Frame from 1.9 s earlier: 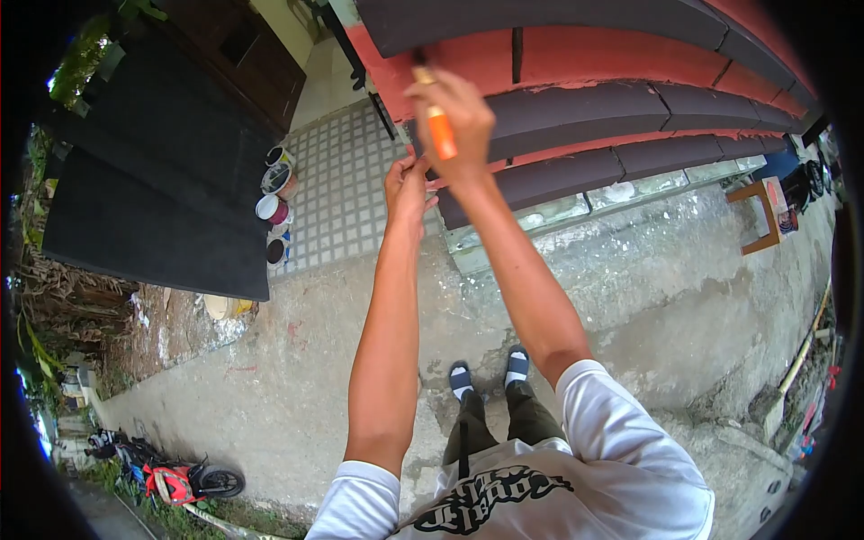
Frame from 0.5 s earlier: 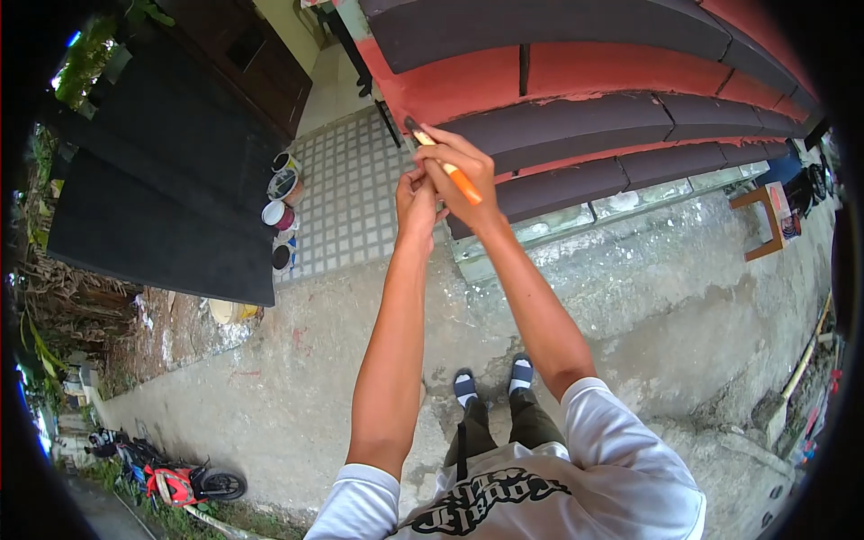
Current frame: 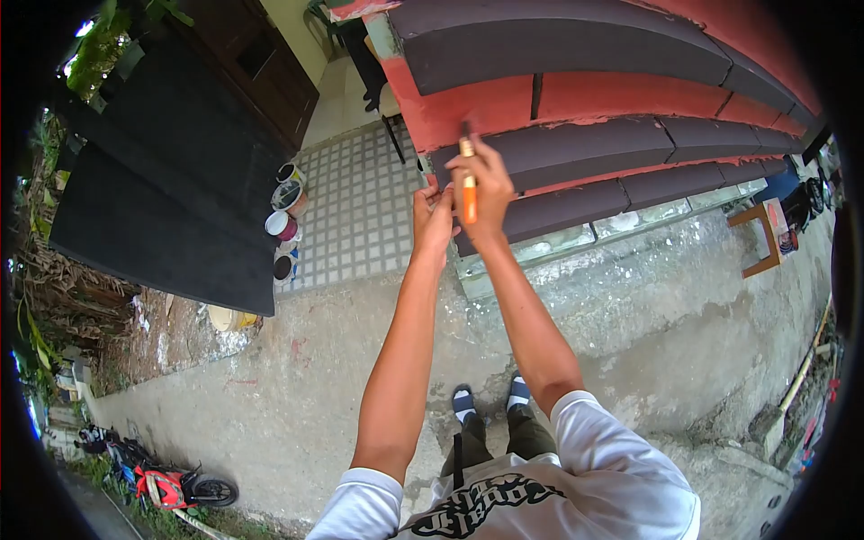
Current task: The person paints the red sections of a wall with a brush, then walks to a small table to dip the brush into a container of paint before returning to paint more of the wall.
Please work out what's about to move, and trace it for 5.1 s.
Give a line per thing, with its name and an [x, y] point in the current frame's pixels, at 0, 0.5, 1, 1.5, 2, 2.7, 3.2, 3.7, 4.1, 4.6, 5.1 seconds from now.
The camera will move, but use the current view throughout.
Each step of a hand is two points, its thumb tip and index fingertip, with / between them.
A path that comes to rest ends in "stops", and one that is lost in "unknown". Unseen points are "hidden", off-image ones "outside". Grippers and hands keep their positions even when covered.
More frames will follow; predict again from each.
paintbrush with orange-tipped wooden handle: [468, 165] [529, 141] [548, 154] [435, 179] [425, 169] [428, 185] [490, 166] [434, 153] [446, 153] [394, 139] [548, 115]
left hand: [453, 182]/[442, 188] [453, 182]/[443, 192] [454, 183]/[445, 191] [450, 187]/[440, 185] [451, 200]/[439, 190] [447, 199]/[438, 191] [457, 193]/[439, 199] [445, 205]/[440, 195] [443, 201]/[438, 194] [444, 200]/[441, 195] [455, 195]/[438, 195]
right hand: [459, 167]/[455, 162] [519, 143]/[513, 142] [538, 150]/[530, 148] [431, 187]/[423, 183] [422, 177]/[415, 174] [424, 193]/[419, 189] [481, 166]/[476, 163] [427, 158]/[420, 154] [435, 151]/[427, 145] [389, 140]/[383, 136] [539, 102]/[529, 96]

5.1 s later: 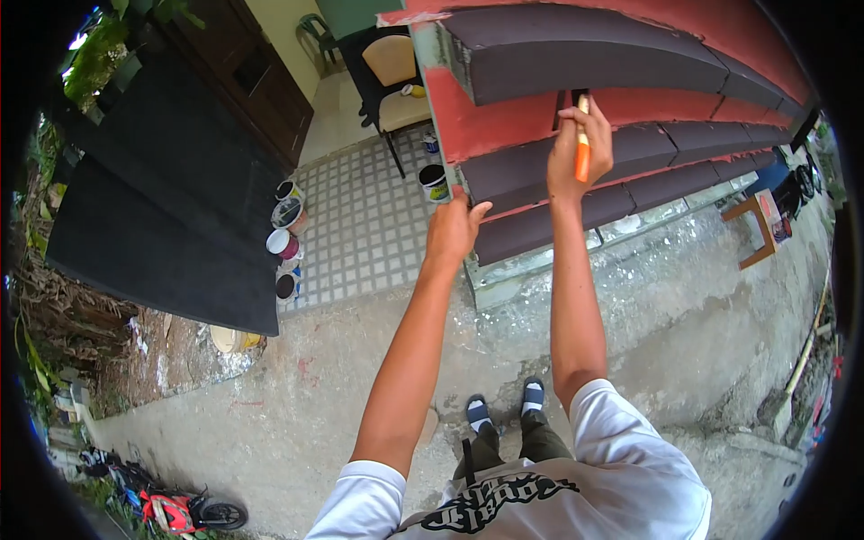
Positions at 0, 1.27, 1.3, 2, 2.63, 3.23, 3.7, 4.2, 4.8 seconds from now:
paintbrush with orange-tipped wooden handle: [583, 127] [594, 156] [582, 155] [647, 365] [748, 373] [773, 387] [787, 371] [810, 329] [825, 314]
left hand: [486, 204]/[468, 205] [489, 204]/[472, 209] [489, 203]/[472, 209] [480, 183]/[475, 199] [472, 180]/[467, 200] [470, 180]/[470, 214] [456, 179]/[456, 215] [602, 359]/[592, 354] [735, 274]/[729, 277]
right hand: [574, 115]/[567, 109] [577, 157]/[575, 154] [572, 157]/[570, 155] [636, 369]/[637, 370] [742, 373]/[743, 376] [772, 384]/[771, 386] [786, 369]/[785, 370] [809, 327]/[809, 328] [825, 313]/[824, 314]

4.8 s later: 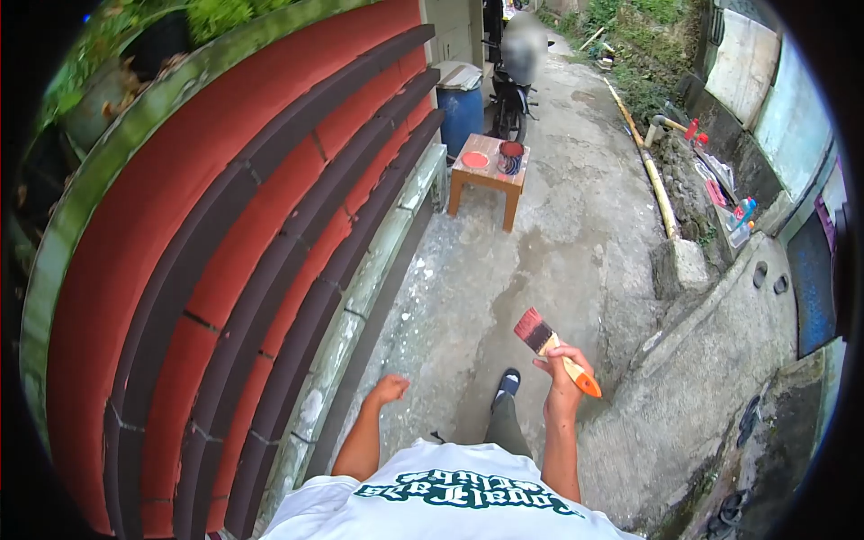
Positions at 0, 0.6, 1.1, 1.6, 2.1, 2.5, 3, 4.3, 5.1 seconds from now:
paintbrush with orange-tipped wooden handle: [555, 350] [604, 185] [603, 145] [596, 110] [551, 94] [528, 106] [512, 143] [516, 138] [527, 107]
left hand: [410, 381]/[404, 392] [453, 349]/[458, 352] [493, 298]/[489, 305] [522, 190]/[522, 197] [499, 190]/[505, 195] [509, 173]/[510, 174] [510, 180]/[508, 180] [509, 182]/[507, 183] [491, 168]/[490, 169]
right hand: [552, 350]/[551, 353] [601, 185]/[601, 188] [601, 146]/[602, 147] [595, 111]/[594, 112] [552, 97]/[550, 95] [532, 106]/[528, 106] [511, 143]/[508, 144] [514, 137]/[513, 138] [532, 105]/[529, 105]

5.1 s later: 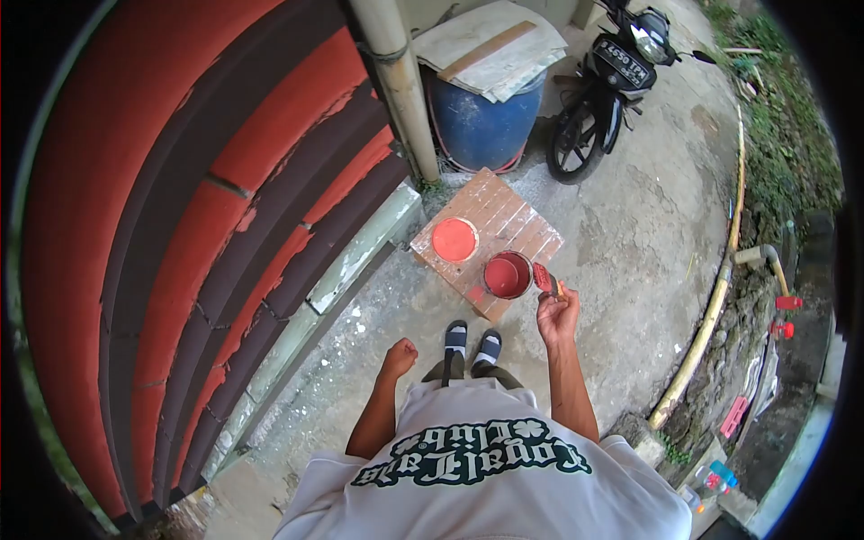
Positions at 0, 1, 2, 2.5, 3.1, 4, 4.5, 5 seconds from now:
paintbrush with orange-tipped wooden handle: [552, 285] [435, 244] [347, 206] [325, 220] [337, 206] [382, 158] [396, 150] [382, 166]
left hand: [415, 352]/[413, 351] [301, 250]/[300, 260] [308, 248]/[308, 255] stops
right hand: [564, 287]/[561, 281] [447, 246]/[431, 238] [336, 199]/[336, 192] [321, 221]/[317, 212] [327, 206]/[324, 198] [378, 152]/[373, 149] [388, 142]/[382, 141] [378, 167]/[370, 167]

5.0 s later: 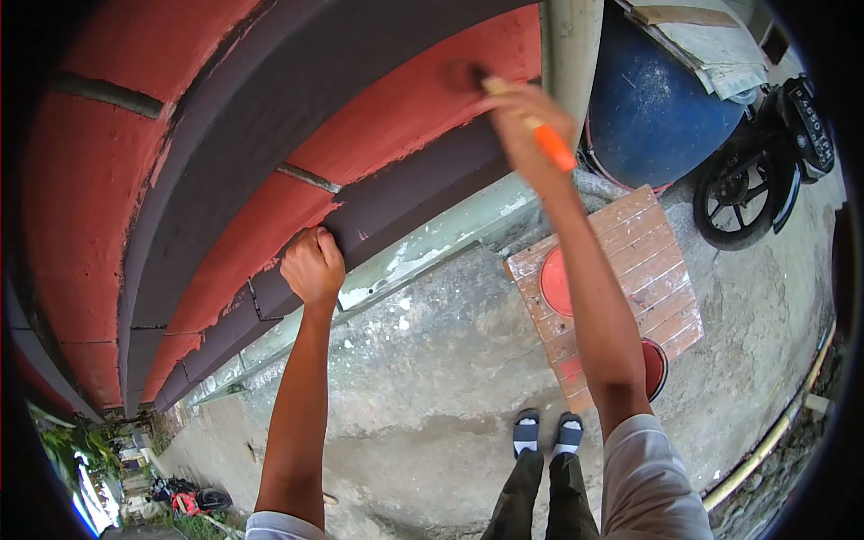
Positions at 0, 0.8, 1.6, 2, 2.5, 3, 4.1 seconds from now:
paintbrush with orange-tipped wooden handle: [513, 108] [563, 90] [459, 160] [545, 106] [479, 132] [426, 168] [474, 165]
right hand: [503, 106]/[485, 102] [553, 88]/[543, 78] [452, 157]/[443, 156] [536, 99]/[525, 92] [466, 134]/[455, 132] [410, 151]/[421, 130] [461, 146]/[474, 131]

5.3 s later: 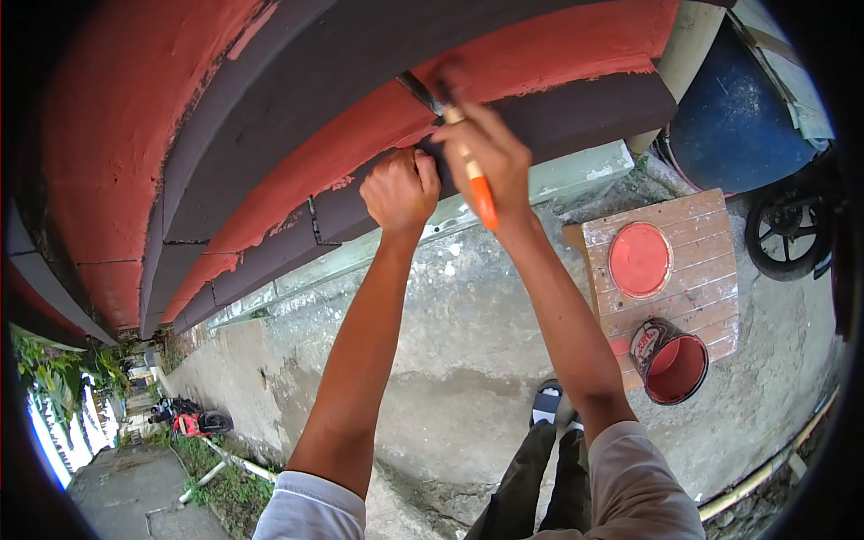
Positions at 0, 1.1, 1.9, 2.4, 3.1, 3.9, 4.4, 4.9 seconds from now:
paintbrush with orange-tipped wooden handle: [460, 140] [427, 150] [559, 126] [535, 147] [481, 151] [519, 156] [494, 145] [485, 140]
right hand: [451, 136]/[443, 130] [414, 159]/[405, 148] [545, 118]/[537, 110] [513, 130]/[503, 125] [456, 137]/[448, 137] [491, 134]/[482, 129] [480, 124]/[467, 124] [471, 132]/[463, 135]

